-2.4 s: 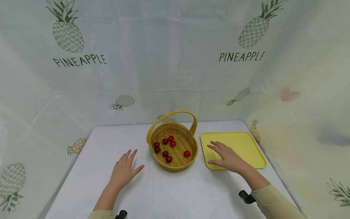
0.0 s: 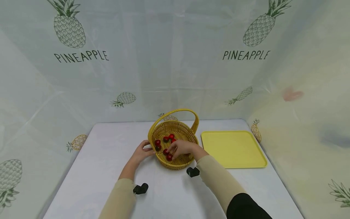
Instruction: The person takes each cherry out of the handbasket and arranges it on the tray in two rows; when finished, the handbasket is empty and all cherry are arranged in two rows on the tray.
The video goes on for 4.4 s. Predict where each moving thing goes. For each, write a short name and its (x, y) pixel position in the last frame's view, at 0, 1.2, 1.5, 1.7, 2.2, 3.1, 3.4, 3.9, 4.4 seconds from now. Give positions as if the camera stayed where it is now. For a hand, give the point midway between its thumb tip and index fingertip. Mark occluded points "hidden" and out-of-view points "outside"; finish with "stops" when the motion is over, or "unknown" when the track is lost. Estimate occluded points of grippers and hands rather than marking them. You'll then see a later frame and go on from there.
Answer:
dark red cherry: (170, 158) (169, 157) (170, 158) (170, 158) (174, 155) (185, 151) (191, 148) (199, 146) (206, 143)
right hand: (170, 158) (169, 160) (170, 160) (171, 160) (174, 157) (185, 155) (191, 151) (200, 149) (208, 145)

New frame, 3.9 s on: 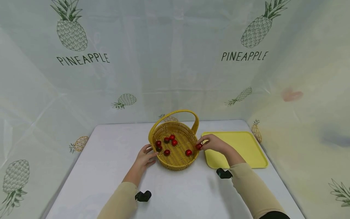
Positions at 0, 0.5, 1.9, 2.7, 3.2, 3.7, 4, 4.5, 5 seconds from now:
dark red cherry: (199, 147) (206, 144) (207, 138) stops
right hand: (200, 149) (207, 145) (210, 140) (209, 139) (210, 138) (208, 135) (204, 135) (196, 138) (188, 145)

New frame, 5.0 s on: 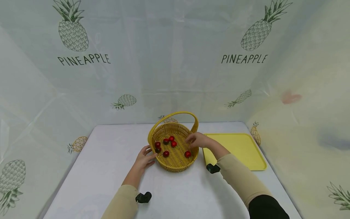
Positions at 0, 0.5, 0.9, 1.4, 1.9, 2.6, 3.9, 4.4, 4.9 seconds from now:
bright red cherry: (188, 154) (188, 154) (188, 154) (187, 154) (187, 155) (185, 151) (200, 142) (204, 143) (209, 144)
right hand: (188, 146) (188, 150) (188, 154) (187, 156) (188, 157) (185, 154) (201, 146) (205, 146) (209, 146)

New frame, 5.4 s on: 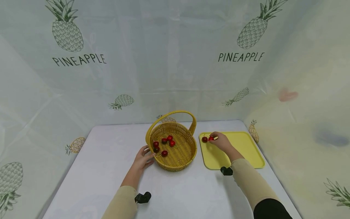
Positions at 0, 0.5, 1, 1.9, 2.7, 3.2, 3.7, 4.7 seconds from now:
right hand: (211, 140) (215, 139) (215, 140) (214, 141) (214, 141) (215, 140) (211, 136) (188, 141)

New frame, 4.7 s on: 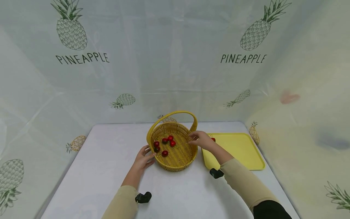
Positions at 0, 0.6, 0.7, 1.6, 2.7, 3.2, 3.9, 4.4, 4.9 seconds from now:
dark red cherry: (165, 153) (165, 153) (165, 153) (165, 153) (164, 153) (164, 154) (170, 154) (176, 154) (181, 152)
right hand: (189, 142) (179, 148) (177, 149) (167, 153) (164, 156) (164, 158) (170, 158) (176, 159) (181, 157)

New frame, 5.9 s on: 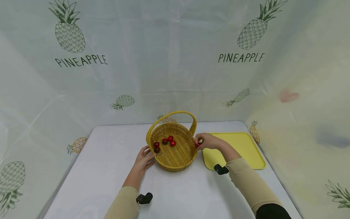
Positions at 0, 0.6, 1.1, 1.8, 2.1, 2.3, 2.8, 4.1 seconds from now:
dark red cherry: (197, 145) (207, 144) (213, 144) (218, 142) (220, 140) stops
right hand: (199, 149) (208, 146) (213, 145) (218, 142) (220, 142) stops

